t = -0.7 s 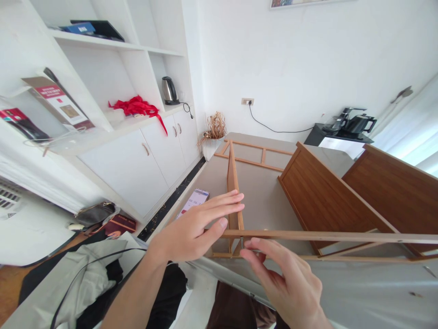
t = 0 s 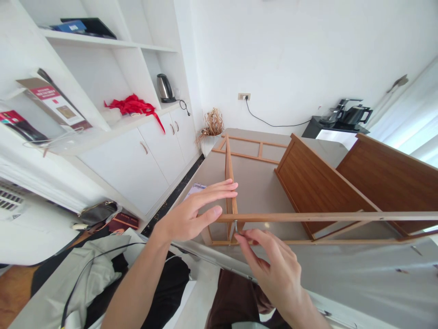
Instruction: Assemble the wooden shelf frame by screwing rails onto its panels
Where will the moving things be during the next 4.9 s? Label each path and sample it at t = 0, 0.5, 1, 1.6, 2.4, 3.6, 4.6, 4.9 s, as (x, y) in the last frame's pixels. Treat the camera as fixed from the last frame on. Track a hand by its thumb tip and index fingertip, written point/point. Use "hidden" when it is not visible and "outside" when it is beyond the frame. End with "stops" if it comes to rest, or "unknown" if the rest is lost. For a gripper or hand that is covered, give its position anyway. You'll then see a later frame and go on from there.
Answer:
wooden shelf frame with panels: (318, 194) (325, 198) (332, 202) (331, 204) (325, 202) (341, 208) (348, 211) (348, 211)
small metal hex key: (236, 228) (235, 227) (217, 233) (240, 215) (238, 228) (240, 232) (231, 232) (227, 231)
right hand: (244, 240)/(242, 235) (232, 247)/(223, 236) (219, 239)/(224, 234) (247, 221)/(242, 218) (249, 243)/(237, 242) (254, 242)/(245, 238) (227, 241)/(216, 242) (223, 238)/(212, 237)

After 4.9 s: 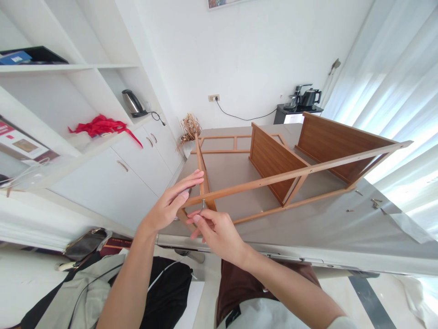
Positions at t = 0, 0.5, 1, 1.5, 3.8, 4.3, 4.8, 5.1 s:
wooden shelf frame with panels: (278, 169) (279, 169) (279, 168) (279, 167) hidden (269, 166) (262, 163) (265, 162)
small metal hex key: (199, 211) (197, 211) (192, 210) (194, 211) (405, 250) hidden hidden hidden
right hand: (194, 216)/(188, 220) (191, 216)/(182, 220) (184, 213)/(174, 217) (201, 200)/(185, 215) (415, 235)/(392, 237) unknown

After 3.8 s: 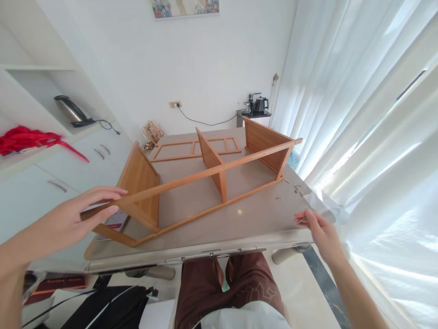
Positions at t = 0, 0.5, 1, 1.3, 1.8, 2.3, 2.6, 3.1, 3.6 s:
wooden shelf frame with panels: hidden (216, 168) (213, 166) (211, 164) (210, 164) (210, 171) stops

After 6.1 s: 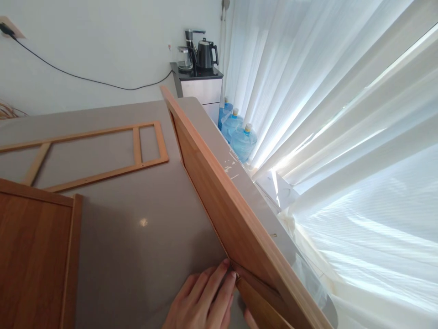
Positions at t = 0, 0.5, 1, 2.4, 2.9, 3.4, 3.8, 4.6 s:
wooden shelf frame with panels: (198, 210) (198, 197) (192, 215) (206, 210) (206, 203) outside outside outside
left hand: (221, 293)/(235, 277) (226, 295)/(249, 276) (225, 297)/(243, 281) (225, 292)/(236, 270) (222, 294)/(231, 265) (221, 292)/(226, 261) (222, 306)/(221, 306) (220, 313)/(223, 301)

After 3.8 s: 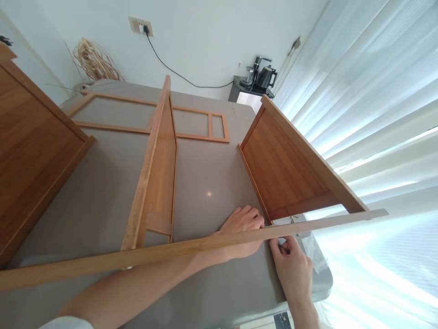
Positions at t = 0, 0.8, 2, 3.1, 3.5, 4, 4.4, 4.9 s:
wooden shelf frame with panels: (159, 187) (159, 192) (151, 192) (153, 198) (154, 199) (154, 198) (149, 193) (156, 176)
left hand: (261, 230)/(259, 232) (256, 237)/(257, 233) (281, 222)/(270, 211) (282, 220)/(268, 211) (283, 218)/(269, 210) (279, 216)/(270, 210) (268, 226)/(272, 211) (273, 226)/(271, 214)

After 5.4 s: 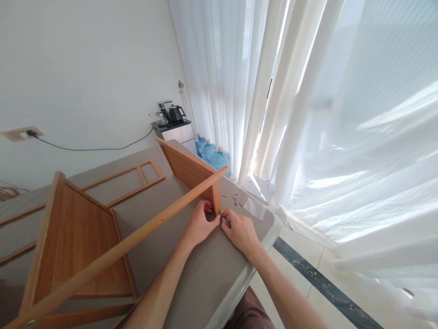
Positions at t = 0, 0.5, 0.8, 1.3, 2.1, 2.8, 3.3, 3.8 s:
wooden shelf frame with panels: (89, 251) (105, 233) (105, 234) (104, 235) (101, 255) (107, 251) (107, 247) (112, 247)
small metal hex key: hidden hidden hidden hidden hidden (235, 212) (233, 222) (239, 216)
right hand: (225, 219)/(226, 219) (226, 219)/(226, 218) (226, 219)/(226, 219) (226, 217)/(226, 219) (215, 215)/(219, 215) (235, 216)/(232, 212) (232, 220)/(232, 219) (234, 221)/(234, 217)

